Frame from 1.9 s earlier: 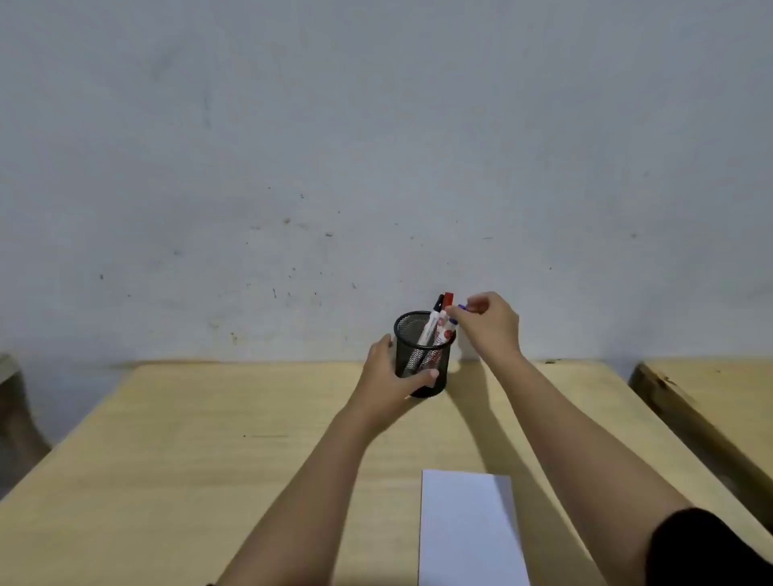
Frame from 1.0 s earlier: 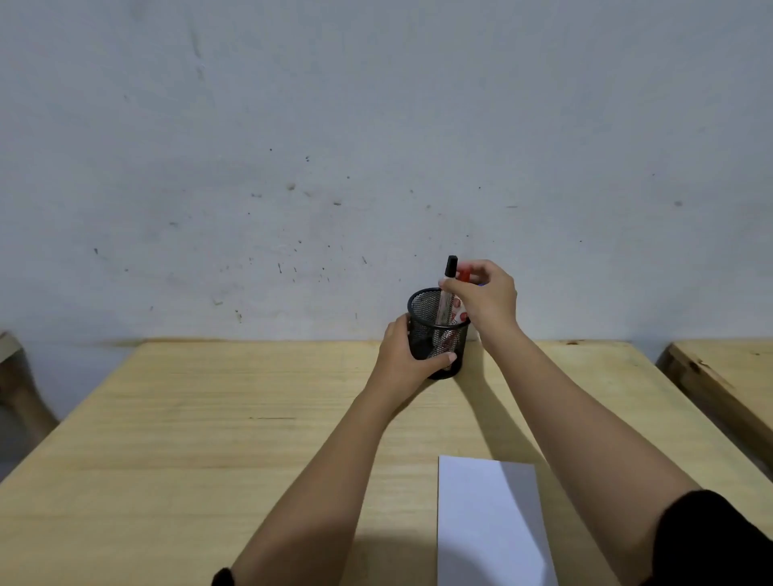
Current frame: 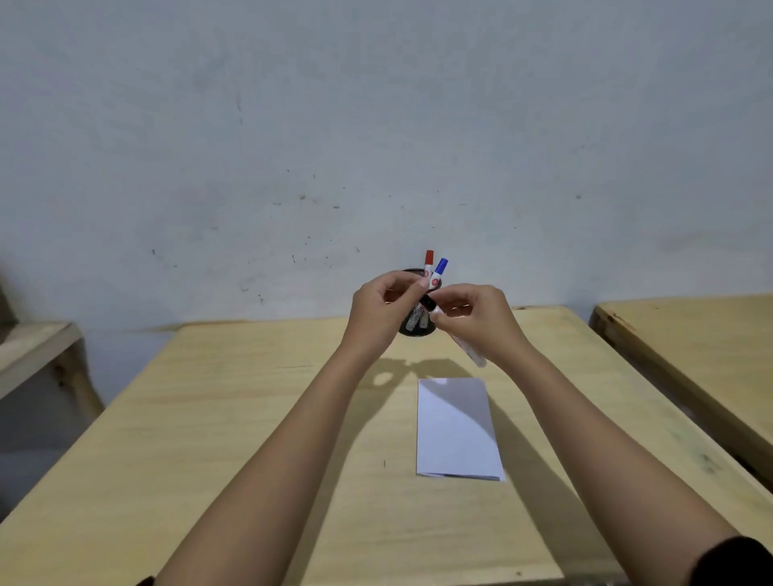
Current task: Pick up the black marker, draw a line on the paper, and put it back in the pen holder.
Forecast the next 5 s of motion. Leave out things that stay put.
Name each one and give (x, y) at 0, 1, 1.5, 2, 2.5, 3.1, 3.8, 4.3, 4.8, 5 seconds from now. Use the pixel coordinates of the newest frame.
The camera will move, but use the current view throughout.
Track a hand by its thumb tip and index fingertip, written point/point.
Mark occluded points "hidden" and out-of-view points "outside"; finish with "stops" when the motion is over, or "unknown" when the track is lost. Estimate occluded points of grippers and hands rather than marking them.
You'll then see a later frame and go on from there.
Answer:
black marker with white barrel: (457, 335) (466, 319) (466, 321) (475, 332) (491, 328) (455, 345) (447, 348) (446, 350) (472, 334) (477, 331)
black marker cap: (428, 302) (413, 326) (414, 334) (391, 362) (372, 387) stops
left hand: (426, 278)/(430, 282) (416, 331)/(416, 319) (406, 335)/(412, 334) (370, 386)/(370, 391) (432, 439)/(429, 388) (446, 444)/(438, 401) (448, 443)/(442, 407) (448, 443)/(441, 405) (439, 414)/(427, 380) (388, 382)/(383, 360)
right hand: (434, 313)/(422, 297) (444, 313)/(443, 313) (443, 318)/(438, 317) (446, 338)/(446, 331) (458, 332)/(463, 330) (427, 358)/(436, 353) (419, 362)/(429, 351) (424, 364)/(431, 356) (447, 338)/(443, 336) (451, 333)/(448, 333)

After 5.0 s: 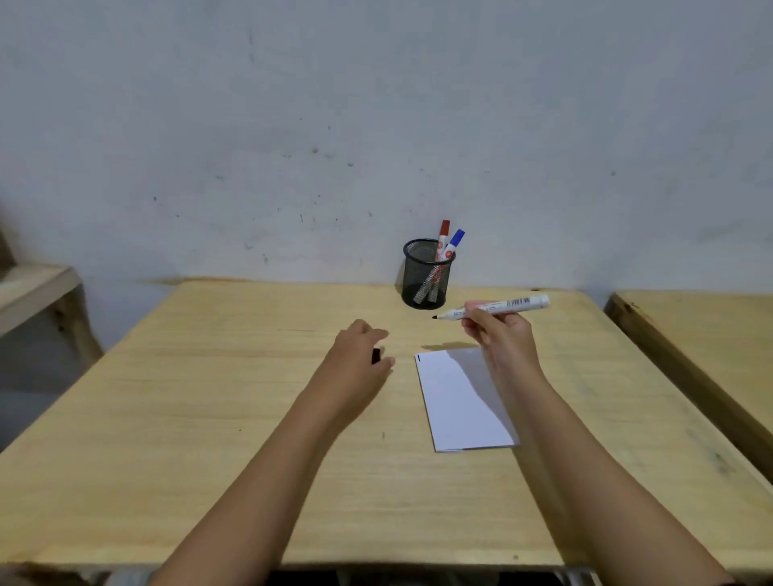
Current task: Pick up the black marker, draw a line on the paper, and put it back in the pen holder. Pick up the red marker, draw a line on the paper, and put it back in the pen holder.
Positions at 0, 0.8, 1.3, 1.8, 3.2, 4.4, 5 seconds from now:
black marker with white barrel: (493, 308) (484, 314) (486, 319) (460, 304) (421, 243) (418, 253) (418, 253)
red marker with white barrel: (440, 257) (440, 257) (440, 257) (440, 257) (440, 257) (442, 265) (445, 220)
black marker cap: (377, 355) (423, 322) (425, 319) (403, 297) (424, 214) (415, 221) (415, 221)
red marker cap: (444, 227) (444, 227) (444, 227) (444, 227) (444, 227) (444, 228) (455, 179)
left hand: (394, 354)/(390, 331) (421, 324)/(422, 315) (424, 322)/(426, 313) (398, 298)/(399, 286) (436, 280)/(424, 260) (442, 277)/(424, 258) (440, 279)/(427, 264)
right hand: (465, 308)/(462, 308) (459, 311)/(454, 311) (454, 317)/(450, 311) (455, 303)/(451, 293) (417, 245)/(421, 244) (433, 244)/(445, 236) (443, 200)/(450, 187)

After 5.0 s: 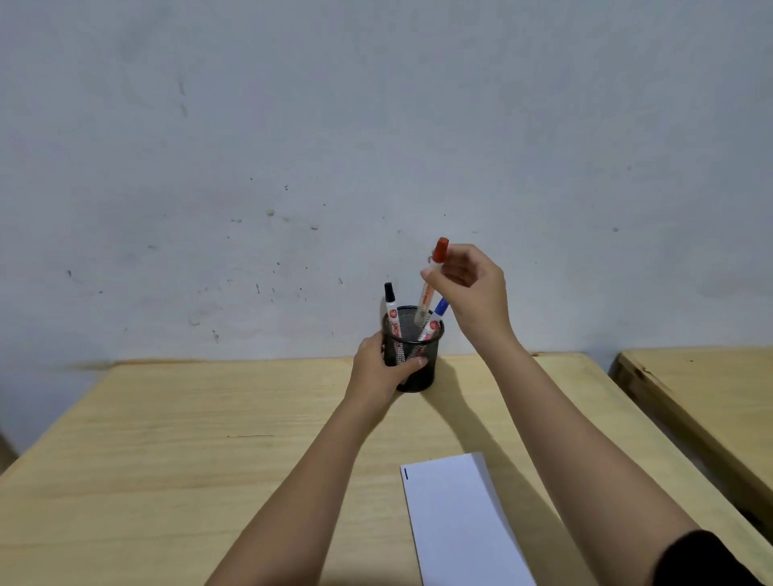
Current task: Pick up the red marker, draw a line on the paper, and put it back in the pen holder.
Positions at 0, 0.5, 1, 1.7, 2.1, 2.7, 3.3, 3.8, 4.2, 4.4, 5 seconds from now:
red marker with white barrel: (429, 284) (443, 367) (451, 400) (481, 411) (470, 409) (493, 423) (493, 426) (462, 408) (461, 418) stops
red marker cap: (440, 249) (429, 360) (406, 411) (407, 430) (397, 439) (335, 449) (353, 492) stops
left hand: (427, 360)/(410, 337) (400, 341)/(410, 343) (401, 401)/(401, 391) (400, 422)/(404, 408) (389, 426)/(396, 419) (331, 441)/(334, 444) (383, 476)/(345, 435) (437, 562)/(419, 492) stops
right hand: (426, 272)/(433, 257) (434, 383)/(422, 349) (450, 435)/(447, 416) (453, 438)/(459, 418) (448, 441)/(448, 424) (468, 445)/(472, 432) (448, 443)/(460, 430) (429, 434)/(433, 435) (430, 440)/(432, 443) stops

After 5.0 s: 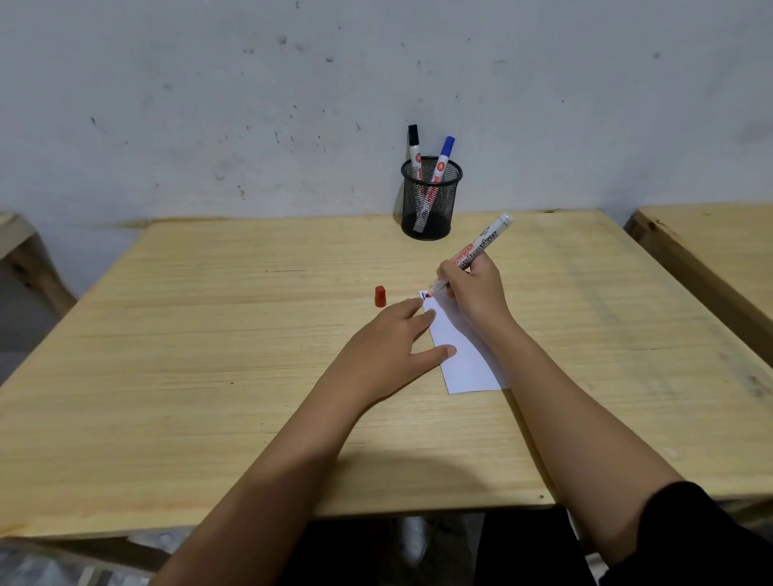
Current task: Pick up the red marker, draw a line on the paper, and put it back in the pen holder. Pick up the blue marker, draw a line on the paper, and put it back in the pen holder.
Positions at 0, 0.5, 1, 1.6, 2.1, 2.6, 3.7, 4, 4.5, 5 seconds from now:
red marker with white barrel: (471, 254) (483, 254) (512, 224) (513, 219) (512, 222) (450, 204) (471, 146) (458, 163) (448, 181) (448, 181)
blue marker with white barrel: (435, 184) (435, 184) (435, 184) (435, 184) (435, 184) (435, 184) (435, 184) (435, 184) (436, 183) (448, 135)
red marker cap: (380, 296) (380, 296) (381, 293) (423, 233) (436, 224) (387, 197) (492, 111) (478, 132) (461, 153) (461, 153)
blue marker cap: (448, 146) (448, 146) (448, 146) (448, 146) (448, 146) (448, 146) (448, 146) (448, 146) (447, 145) (461, 88)
left hand: (452, 343)/(437, 305) (452, 343)/(436, 303) (402, 289)/(388, 263) (413, 240)/(416, 229) (426, 228)/(431, 215) (377, 197)/(381, 187) (449, 210)/(424, 185) stops
right hand: (443, 263)/(444, 265) (451, 263)/(452, 263) (471, 224)/(475, 219) (464, 221)/(469, 213) (458, 223)/(465, 216) (491, 215)/(490, 200) (451, 164)/(455, 158) (452, 159)/(454, 165) (439, 153)/(447, 155) (446, 109)/(456, 99)

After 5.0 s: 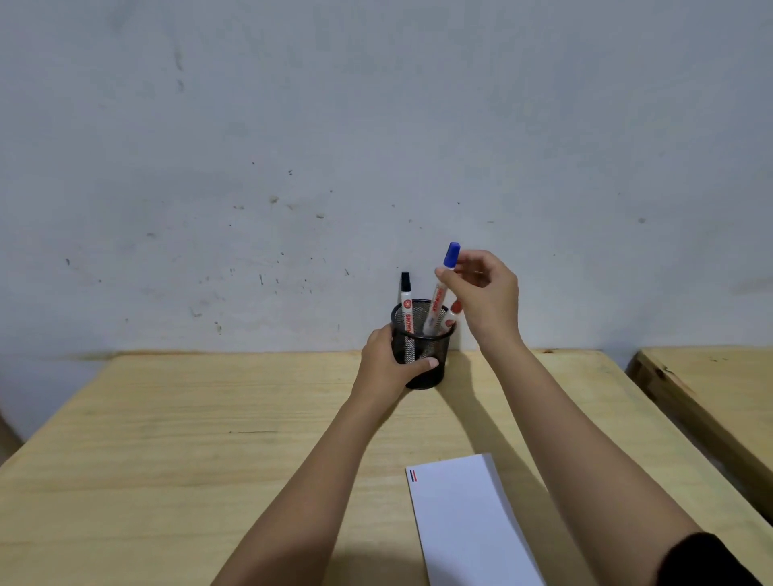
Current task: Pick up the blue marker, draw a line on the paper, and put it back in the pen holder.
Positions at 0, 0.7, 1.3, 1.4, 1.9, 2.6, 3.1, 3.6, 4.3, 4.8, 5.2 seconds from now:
blue marker with white barrel: (440, 291) (460, 368) (467, 419) (462, 421) (481, 409) (517, 404) (509, 434) (474, 420) stops
blue marker cap: (452, 254) (450, 353) (431, 419) (406, 419) (396, 432) (358, 442) (374, 511) stops
left hand: (441, 361)/(418, 330) (435, 327)/(443, 342) (409, 390)/(420, 385) (382, 388)/(394, 384) (377, 408)/(388, 396) (384, 427)/(376, 435) (393, 487)/(374, 466) (452, 573)/(418, 564) (447, 568)/(434, 534) stops
right hand: (437, 269)/(447, 261) (443, 366)/(439, 350) (446, 427)/(438, 409) (461, 442)/(454, 427) (476, 417)/(482, 408) (504, 397)/(502, 398) (461, 440)/(483, 440) (437, 433)/(441, 432) (437, 440)/(446, 444) stops

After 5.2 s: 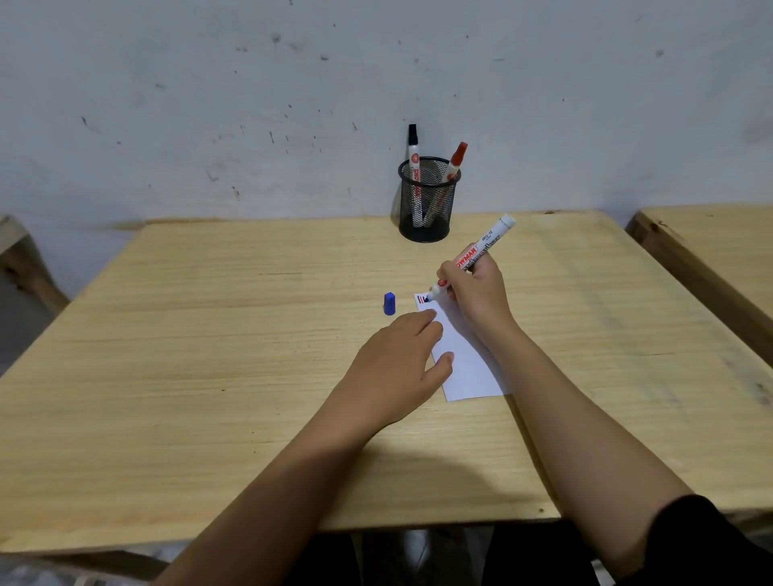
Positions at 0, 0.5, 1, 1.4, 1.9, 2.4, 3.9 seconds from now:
blue marker with white barrel: (472, 256) (501, 249) (517, 226) (508, 230) (499, 227) (466, 218) (427, 165)
blue marker cap: (389, 303) (389, 303) (384, 288) (419, 238) (430, 240) (403, 225) (435, 126)
left hand: (449, 345)/(436, 337) (449, 349)/(434, 339) (391, 291)/(398, 293) (410, 247)/(411, 236) (421, 244)/(425, 235) (394, 230)/(395, 219) (446, 204)/(424, 182)
right hand: (443, 268)/(448, 267) (464, 245)/(466, 244) (476, 222)/(475, 222) (464, 228)/(468, 226) (451, 228)/(459, 229) (488, 212)/(490, 200) (421, 171)/(427, 167)

